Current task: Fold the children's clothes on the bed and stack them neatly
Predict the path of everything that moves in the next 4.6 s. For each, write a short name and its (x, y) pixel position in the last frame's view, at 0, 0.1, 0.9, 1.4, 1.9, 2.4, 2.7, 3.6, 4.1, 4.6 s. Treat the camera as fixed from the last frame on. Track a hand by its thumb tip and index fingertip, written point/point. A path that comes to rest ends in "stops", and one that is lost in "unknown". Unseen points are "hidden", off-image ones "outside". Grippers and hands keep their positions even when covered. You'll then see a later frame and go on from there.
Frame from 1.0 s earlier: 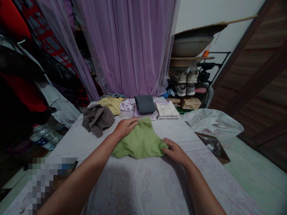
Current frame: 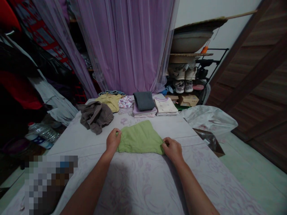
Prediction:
green children's shorts: (140, 139) (140, 138) (136, 136) (137, 137) (138, 137) (138, 137) (138, 137) (139, 135) (135, 135) (136, 134)
left hand: (119, 132)/(120, 132) (119, 131)/(120, 131) (131, 146)/(131, 141) (128, 141)/(129, 141) (132, 138)/(131, 131) (137, 140)/(131, 130) (133, 140)/(133, 133) (138, 147)/(138, 146) (140, 150)/(142, 143) (139, 150)/(140, 142)
right hand: (164, 143)/(163, 142) (164, 143)/(162, 142) (145, 128)/(147, 122) (149, 124)/(151, 120) (137, 133)/(138, 126) (141, 137)/(141, 129) (161, 154)/(160, 140) (159, 132)/(158, 134) (153, 124)/(153, 122) (162, 131)/(160, 129)

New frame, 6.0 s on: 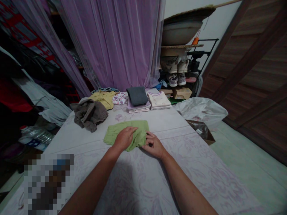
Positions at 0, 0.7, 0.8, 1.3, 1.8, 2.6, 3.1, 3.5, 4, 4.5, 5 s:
green children's shorts: (129, 133) (129, 133) (129, 133) (129, 135) (130, 135) (132, 137) (128, 132) (125, 132) (125, 133) (123, 131) (123, 130)
left hand: (132, 134)/(138, 129) (140, 137)/(144, 134) (141, 139)/(145, 136) (148, 144)/(146, 138) (138, 146)/(140, 144) (114, 134)/(109, 134) (107, 132)/(104, 131) (122, 148)/(125, 142) (124, 148)/(125, 142) (123, 148)/(125, 140) (124, 149)/(127, 140)
right hand: (142, 145)/(149, 149) (148, 143)/(148, 137) (149, 143)/(148, 136) (155, 142)/(152, 134) (151, 158)/(148, 149) (149, 133)/(149, 130) (141, 122)/(143, 121) (141, 150)/(137, 141) (145, 146)/(143, 142) (139, 128)/(141, 131) (141, 120)/(142, 118)

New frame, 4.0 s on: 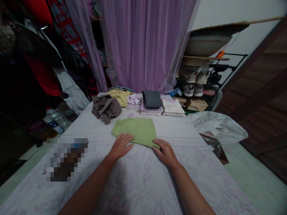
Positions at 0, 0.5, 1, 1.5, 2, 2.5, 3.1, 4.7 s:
green children's shorts: (136, 131) (133, 129) (133, 128) (133, 128) (133, 128) (133, 128) (134, 129) (146, 127)
left hand: (132, 145)/(134, 140) (132, 145)/(134, 138) (133, 145)/(136, 138) (133, 145)/(136, 139) (133, 145)/(136, 138) (133, 145)/(135, 138) (116, 131)/(113, 129) (147, 126)/(149, 123)
right hand: (154, 147)/(152, 143) (150, 129)/(151, 132) (152, 121)/(153, 120) (142, 136)/(142, 132) (142, 133)/(144, 129) (142, 136)/(143, 130) (135, 146)/(134, 137) (154, 127)/(155, 121)

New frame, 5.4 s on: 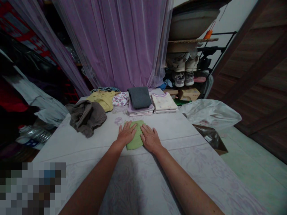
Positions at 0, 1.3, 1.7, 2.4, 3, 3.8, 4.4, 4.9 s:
green children's shorts: (136, 135) (134, 135) (126, 139) (125, 137) (162, 122) (167, 124) (148, 124) (148, 128)
left hand: (135, 129)/(136, 124) (128, 126)/(125, 124) (117, 136)/(116, 140) (116, 135)/(116, 135) (144, 131)/(147, 124) (138, 134)/(141, 132) (133, 129)/(134, 126) (134, 131)/(134, 129)
right hand: (142, 135)/(140, 127) (154, 135)/(152, 129) (140, 139)/(141, 140) (134, 135)/(136, 130) (171, 121)/(175, 113) (180, 121)/(180, 115) (162, 125)/(164, 118) (154, 136)/(151, 134)

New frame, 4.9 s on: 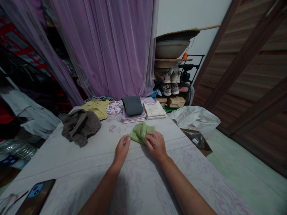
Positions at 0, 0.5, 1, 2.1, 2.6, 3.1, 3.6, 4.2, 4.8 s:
green children's shorts: (141, 133) (138, 144) (131, 144) (127, 141) (137, 146) (135, 144) (135, 146) (122, 143) (113, 131)
left hand: (129, 137)/(128, 135) (130, 148)/(119, 139) (111, 147)/(102, 137) (117, 134)/(111, 124) (133, 132)/(129, 127) (138, 152)/(135, 141) (123, 134)/(120, 134) (111, 133)/(111, 133) (129, 131)/(129, 126)
right hand: (146, 140)/(144, 139) (146, 135)/(149, 124) (157, 145)/(154, 134) (133, 157)/(129, 151) (145, 135)/(142, 135) (144, 141)/(144, 138) (141, 144)/(146, 143) (135, 150)/(132, 145) (145, 134)/(143, 132)

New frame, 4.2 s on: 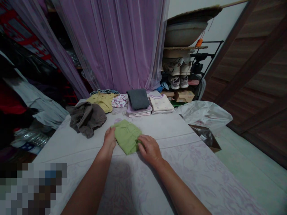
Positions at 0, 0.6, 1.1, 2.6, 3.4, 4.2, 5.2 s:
green children's shorts: (127, 136) (118, 124) (131, 135) (135, 138) (134, 138) (135, 138) hidden
left hand: (116, 126)/(116, 126) (134, 124)/(135, 119) (129, 144)/(126, 135) (120, 140)/(119, 135) (118, 139)/(117, 134) (116, 148)/(114, 139) (109, 143)/(112, 140)
right hand: (140, 143)/(137, 138) (151, 128)/(148, 126) (147, 135)/(148, 130) (146, 138)/(147, 138) (144, 142)/(144, 144) (151, 148)/(148, 148) unknown

